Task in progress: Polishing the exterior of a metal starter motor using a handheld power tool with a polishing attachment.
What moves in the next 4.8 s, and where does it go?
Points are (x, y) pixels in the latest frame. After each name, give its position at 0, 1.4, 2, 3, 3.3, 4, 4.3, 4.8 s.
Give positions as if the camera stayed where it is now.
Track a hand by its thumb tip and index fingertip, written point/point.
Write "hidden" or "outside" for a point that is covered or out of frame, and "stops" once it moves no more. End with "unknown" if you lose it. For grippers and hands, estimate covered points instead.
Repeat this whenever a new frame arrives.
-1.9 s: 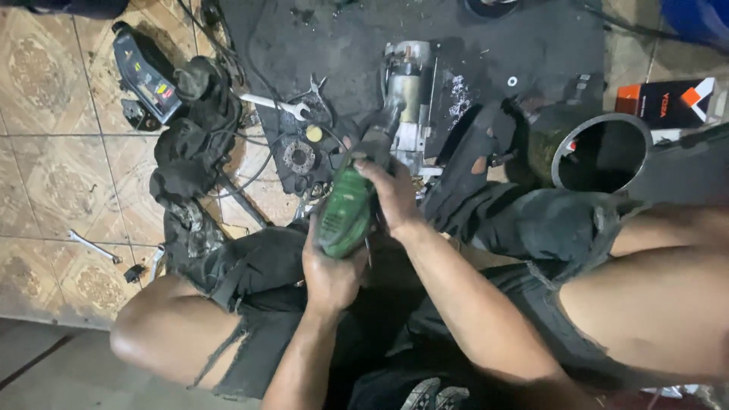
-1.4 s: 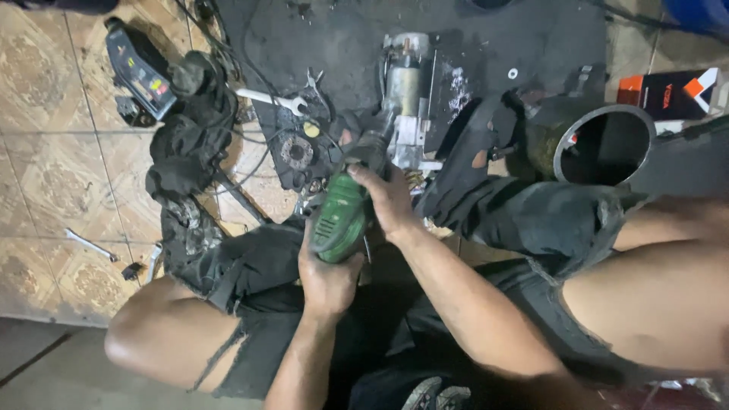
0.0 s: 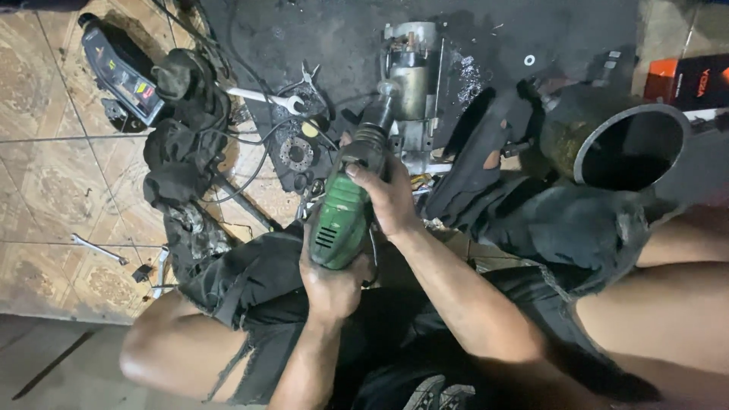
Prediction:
green power drill: (351, 191) (358, 180) (362, 188) (358, 201) (367, 174) (361, 172) (365, 177) (363, 207)
left hand: (374, 258)/(345, 216) (377, 249)/(342, 207) (378, 256)/(349, 215) (378, 264)/(346, 224) (379, 240)/(349, 195) (381, 235)/(352, 203) (382, 240)/(349, 194) (387, 268)/(357, 226)
right hand: (330, 167)/(340, 153) (333, 157)/(343, 143) (341, 163)/(347, 150) (340, 180)/(348, 167) (356, 153)/(362, 141) (351, 149)/(357, 139) (349, 157)/(356, 146) (348, 179)/(355, 168)

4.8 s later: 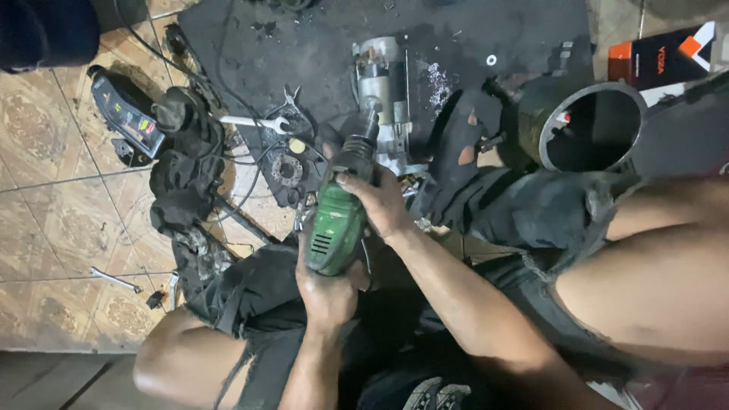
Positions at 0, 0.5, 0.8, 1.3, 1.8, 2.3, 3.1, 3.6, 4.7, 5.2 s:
green power drill: (343, 205) (351, 212) (346, 216) (339, 206) (336, 204) (338, 201) (343, 184) (329, 214) (323, 216) (237, 227)
left hand: (371, 263)/(338, 224) (370, 270)/(345, 235) (369, 277)/(341, 238) (367, 269)/(337, 236) (367, 264)/(333, 231) (365, 263)/(330, 226) (369, 245)/(335, 206) (354, 272)/(327, 236) (360, 270)/(328, 238) (279, 292)/(257, 273)
right hand: (324, 179)/(335, 169) (333, 187)/(338, 182) (324, 193)/(331, 189) (314, 182)/(324, 177) (313, 183)/(328, 173) (314, 180)/(326, 169) (318, 160)/(326, 156) (309, 186)/(320, 182) (318, 193)/(326, 175) (401, 126)/(426, 123)

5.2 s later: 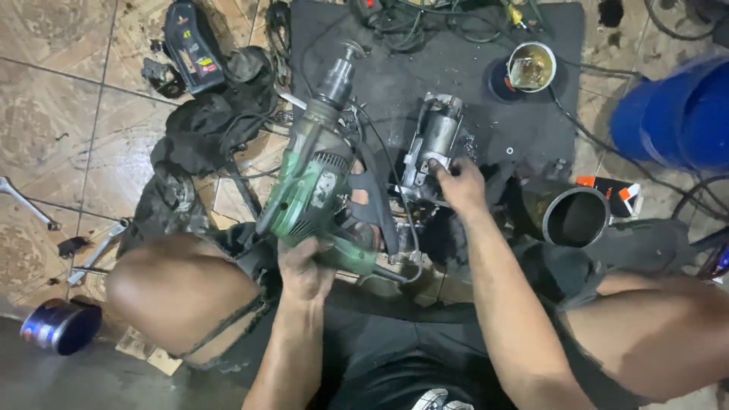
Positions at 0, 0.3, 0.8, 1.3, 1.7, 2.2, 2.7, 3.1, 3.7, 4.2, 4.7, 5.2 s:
green power drill: (314, 177) (305, 194) (321, 205) (329, 220) (332, 216) (354, 210) (375, 180) (385, 172) (387, 171) (380, 176) (373, 185) (374, 185)
metal starter motor: (433, 142) (424, 139) (410, 145) (421, 151) (418, 145) (424, 157) stops
left hand: (323, 247)/(312, 223) (320, 259)/(311, 257) (322, 268)/(311, 238) (343, 285)/(324, 258) (338, 280)/(323, 258) (381, 273)/(353, 228) (386, 222)/(361, 169) (404, 203)/(368, 165) (402, 204)/(368, 167) (394, 208)/(360, 174) (390, 215)/(359, 182) (390, 214)/(361, 183)
right hand: (436, 166)/(450, 172) (405, 151)/(426, 154) (398, 164)/(423, 176) (431, 181)/(441, 200) (430, 185)/(432, 193) (398, 160)/(389, 162) (391, 151)/(371, 154) (395, 142)/(377, 147) (398, 144)/(383, 149) (388, 151)/(374, 153) (379, 159)/(367, 161) (385, 162)/(367, 165)

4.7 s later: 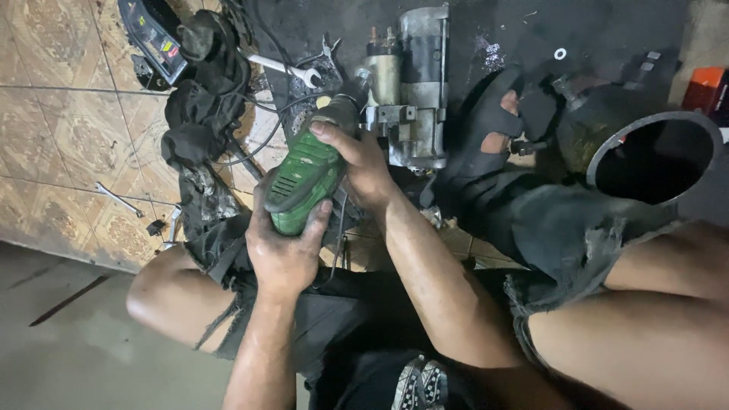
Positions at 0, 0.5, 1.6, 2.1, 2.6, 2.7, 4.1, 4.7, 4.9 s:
green power drill: (312, 165) (312, 166) (302, 164) (299, 168) (309, 153) (312, 151) (302, 158) (300, 176) (300, 179)
left hand: (331, 203)/(285, 170) (328, 206)/(284, 173) (319, 202)/(277, 175) (319, 206)/(276, 177) (334, 193)/(285, 161) (335, 190)/(285, 158) (324, 196)/(281, 165) (312, 213)/(272, 179) (312, 216)/(273, 182)
right hand: (313, 129)/(314, 126) (320, 133)/(315, 131) (296, 132)/(297, 141) (293, 136)/(299, 143) (311, 113)/(312, 124) (311, 115)/(311, 119) (312, 127)/(308, 123) (291, 133)/(313, 140) (282, 137)/(319, 143)

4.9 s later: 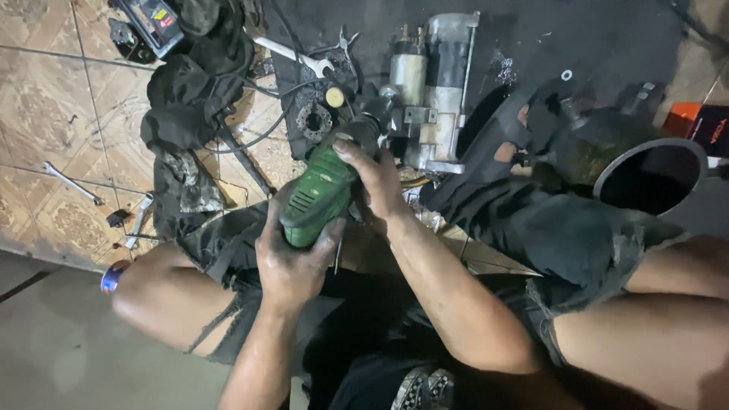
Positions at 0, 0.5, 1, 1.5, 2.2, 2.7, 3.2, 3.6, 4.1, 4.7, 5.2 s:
green power drill: (326, 181) (322, 159) (325, 170) (366, 161) (372, 133) (368, 136) (372, 135) (365, 140) (365, 146) (367, 153) (366, 157)
left hand: (343, 220)/(303, 183) (341, 195)/(300, 165) (345, 229)/(280, 181) (391, 213)/(344, 147) (382, 192)/(354, 128) (382, 192)/(359, 126) (384, 197)/(350, 133) (372, 201)/(339, 140) (374, 206)/(336, 146) (377, 207)/(344, 146) (378, 212)/(346, 149)
right hand: (312, 137)/(336, 145) (320, 121)/(329, 129) (311, 151)/(319, 128) (383, 124)/(372, 115) (382, 94)/(357, 94) (380, 95)/(358, 95) (385, 92)/(359, 93) (376, 108)/(359, 109) (376, 113)/(359, 111) (374, 117)/(358, 120) (375, 120)/(361, 122)

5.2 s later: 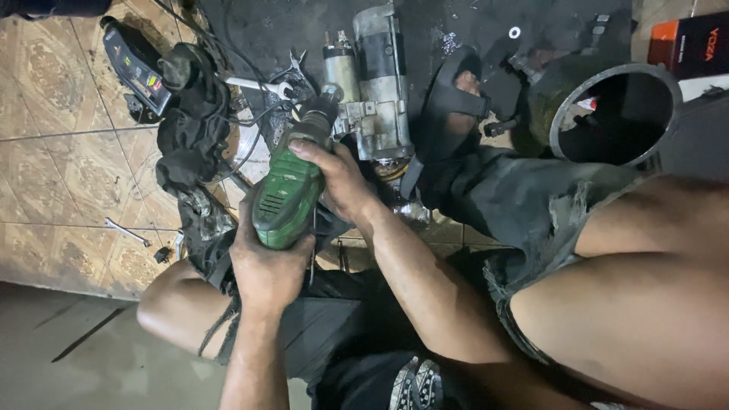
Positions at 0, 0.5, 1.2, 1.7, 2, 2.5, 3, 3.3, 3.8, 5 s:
green power drill: (293, 180) (291, 181) (290, 167) (293, 169) (300, 172) (296, 181) (299, 191) (268, 209) (173, 238) (203, 185)
left hand: (315, 231)/(267, 178) (311, 232)/(263, 180) (308, 222)/(261, 174) (332, 224)/(261, 176) (320, 215)/(275, 183) (317, 221)/(280, 186) (333, 238)/(267, 193) (311, 256)/(284, 237) (243, 292)/(215, 276) (239, 247)/(193, 220)
right hand: (289, 144)/(287, 146) (291, 152)/(287, 150) (282, 136)/(280, 134) (255, 139)/(280, 133) (282, 130)/(291, 144) (293, 141)/(286, 154) (283, 152)/(302, 147) (271, 191)/(313, 155) (423, 138)/(430, 132) (330, 138)/(332, 136)

